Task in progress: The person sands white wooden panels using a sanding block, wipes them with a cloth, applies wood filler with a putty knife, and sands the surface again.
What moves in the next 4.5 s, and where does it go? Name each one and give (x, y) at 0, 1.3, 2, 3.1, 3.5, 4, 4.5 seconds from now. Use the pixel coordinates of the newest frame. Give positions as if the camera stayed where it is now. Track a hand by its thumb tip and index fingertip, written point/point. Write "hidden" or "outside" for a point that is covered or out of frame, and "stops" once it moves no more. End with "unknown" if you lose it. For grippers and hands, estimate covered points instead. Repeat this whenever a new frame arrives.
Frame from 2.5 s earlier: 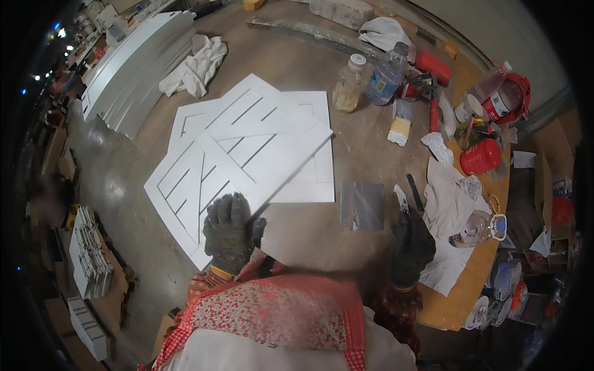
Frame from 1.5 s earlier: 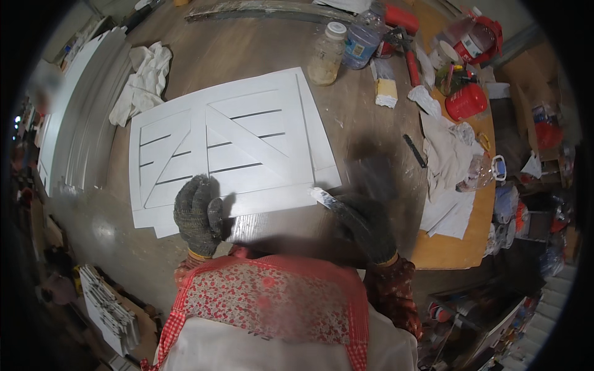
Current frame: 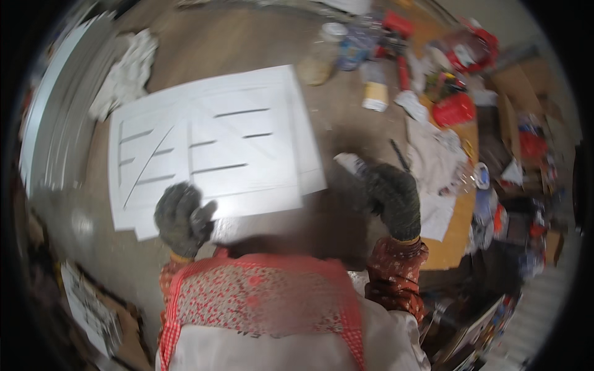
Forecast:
white wooden panel with diagonal braces: (193, 150) (186, 140) stops
filler-coated putty blade: (350, 164) hidden hidden hidden (444, 138) stops
beige wiping cloth: (431, 158) (431, 158) (431, 158) (431, 158) (431, 158) (420, 148) (374, 174)
left hand: (206, 205)/(199, 193) (444, 153)/(447, 124) (442, 150)/(452, 121) (417, 131)/(426, 86) (167, 216)/(142, 196) (289, 214)/(283, 184) (360, 220)/(347, 157)
right hand: (375, 175)/(365, 179) (454, 164)/(456, 161) (453, 148)/(457, 155) (442, 139)/(441, 141) (416, 176)/(433, 161) (412, 171)/(426, 161) (346, 217)/(353, 192)

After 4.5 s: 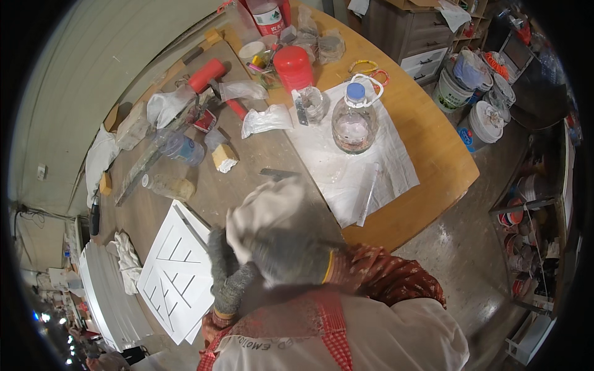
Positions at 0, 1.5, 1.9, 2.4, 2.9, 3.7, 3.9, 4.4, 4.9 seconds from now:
white wooden panel with diagonal braces: (174, 274) (174, 274) (174, 274) (174, 274) (189, 265) stops
dark metal scraper blade: (278, 173) (283, 186) (227, 259) (183, 319) (179, 317) (177, 317) (176, 324) (179, 325) (176, 314)
beige wiping cloth: (267, 211) (199, 186) (203, 208) stops
left hand: (254, 266)/(221, 230) (206, 199)/(180, 172) (229, 283)/(231, 263) (197, 339)/(195, 328) (185, 335)/(185, 329) stops
right hand: (261, 265)/(248, 245) (307, 202)/(297, 195) (254, 277)/(248, 274) (196, 315)/(191, 312) (193, 314)/(184, 311) (183, 312)/(184, 309) (181, 317)/(181, 315) (184, 317)/(185, 316) (184, 307)/(180, 309)

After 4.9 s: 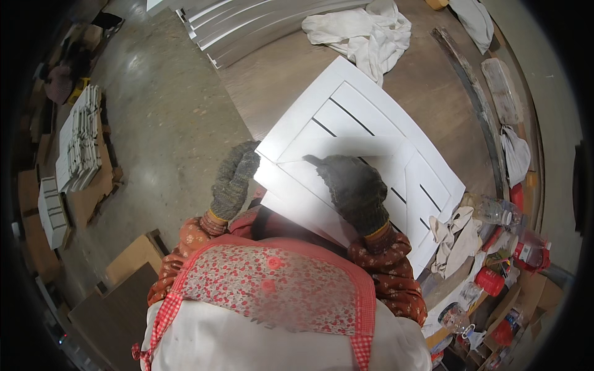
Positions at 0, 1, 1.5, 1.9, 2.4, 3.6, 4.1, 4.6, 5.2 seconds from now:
dark metal scraper blade: (312, 160) (310, 164) (310, 163) (303, 170) (291, 163) (289, 163) stops
right hand: (326, 173)/(318, 161) (323, 155)/(321, 166) (325, 162)/(321, 164) (326, 175)/(317, 169) (311, 172)/(307, 169) (313, 175)/(307, 171) (307, 176)/(308, 170) (309, 178)/(308, 167) (305, 181)/(302, 174)

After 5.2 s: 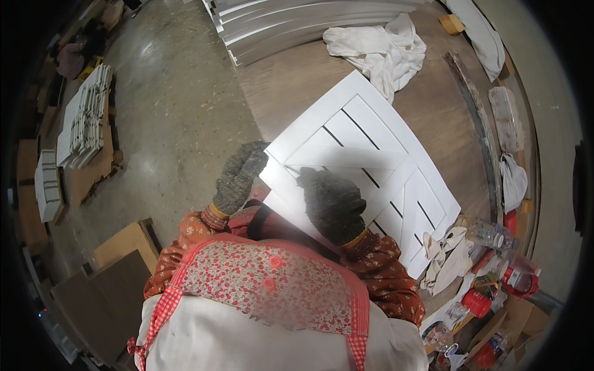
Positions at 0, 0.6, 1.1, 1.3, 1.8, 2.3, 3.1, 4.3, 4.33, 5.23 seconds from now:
white wooden panel with diagonal braces: (383, 183) (383, 182) (380, 183) (375, 185) (366, 185) (368, 180) (388, 216) (387, 219) (387, 218) (367, 203)
dark metal scraper blade: (293, 172) (296, 174) (318, 155) (309, 149) (437, 294) (387, 300) (390, 274) (395, 280) (395, 281) (408, 295)
left hand: (257, 161)/(263, 146) (259, 162)/(265, 147) (257, 164)/(260, 149) (253, 160)/(257, 146) (256, 169)/(269, 155) (250, 150)/(261, 130) (364, 264)/(371, 257) (360, 254)/(370, 254) (357, 252)/(369, 251) (320, 231)/(332, 211)
right hand: (308, 186)/(306, 180) (311, 186)/(309, 181) (326, 172)/(325, 166) (320, 166)/(318, 161) (423, 303)/(423, 293) (378, 310)/(385, 306) (394, 287)/(399, 278) (398, 295)/(402, 285) (399, 294)/(402, 284) (405, 303)/(410, 293)

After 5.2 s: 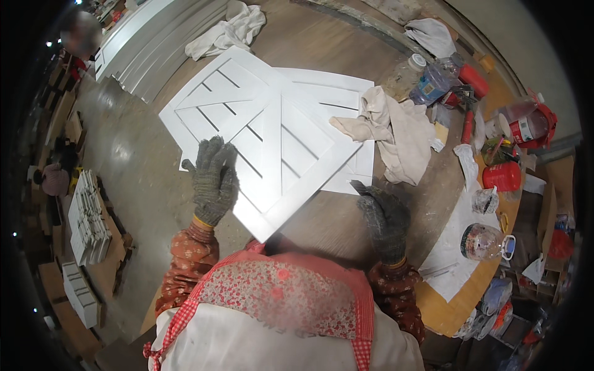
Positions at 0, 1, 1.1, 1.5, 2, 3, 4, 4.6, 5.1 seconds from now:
white wooden panel with diagonal braces: (255, 125) (266, 134) (261, 127) (245, 122) (226, 147) (245, 112) (276, 114) (280, 126) (289, 129)
dark metal scraper blade: (359, 188) (390, 194) (390, 188) (388, 175) (375, 170) (403, 98) (439, 182) (300, 169) (382, 202)
left hand: (230, 169)/(228, 147) (269, 232)/(274, 214) (255, 227)/(262, 212) (225, 229)/(217, 216) (180, 229)/(184, 222) (150, 152)/(152, 141) (182, 110)/(187, 105) (183, 113)/(193, 116) (186, 113)/(194, 112)
right hand: (365, 201)/(359, 183) (400, 207)/(397, 200) (398, 202)/(395, 195) (389, 191)/(386, 185) (372, 187)/(372, 177) (394, 122)/(391, 112) (426, 183)/(421, 169) (301, 185)/(303, 171) (280, 186)/(280, 170)

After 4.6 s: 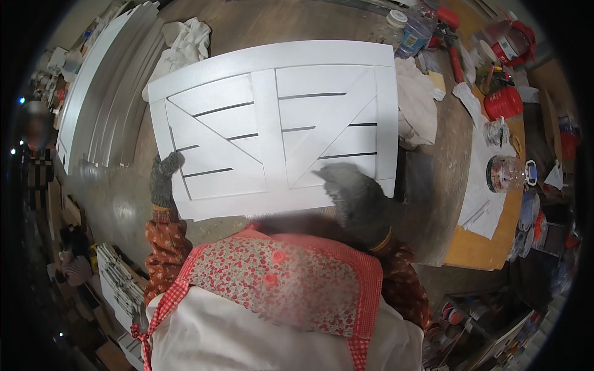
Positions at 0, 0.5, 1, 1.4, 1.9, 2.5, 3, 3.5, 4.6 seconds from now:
white wooden panel with diagonal braces: (270, 128) (283, 129) (280, 130) (260, 146) (255, 160) (254, 159) (273, 156) (277, 153) (267, 140)
dark metal scraper blade: (319, 173) (412, 176) (480, 180) (514, 183) hidden hidden hidden hidden hidden
beige wiping cloth: (416, 104) (416, 104) (416, 104) (416, 104) (416, 104) (392, 83) (304, 132) (386, 110) (435, 123)
left hand: (168, 158)/(180, 155) (172, 158)/(179, 152) (182, 155)/(193, 147) (168, 179)/(183, 165) (174, 205)/(189, 190) (182, 213)/(191, 200) (192, 214)/(196, 204) (197, 211)/(201, 203) (184, 178)/(169, 171)
right hand: (326, 190)/(323, 174) (305, 197)/(299, 182) (356, 186)/(352, 165) (510, 194)/(511, 188) (511, 139)/(514, 138) (394, 93)/(394, 82) (321, 162)/(318, 136) (384, 124)/(383, 105) (431, 156)/(433, 134)

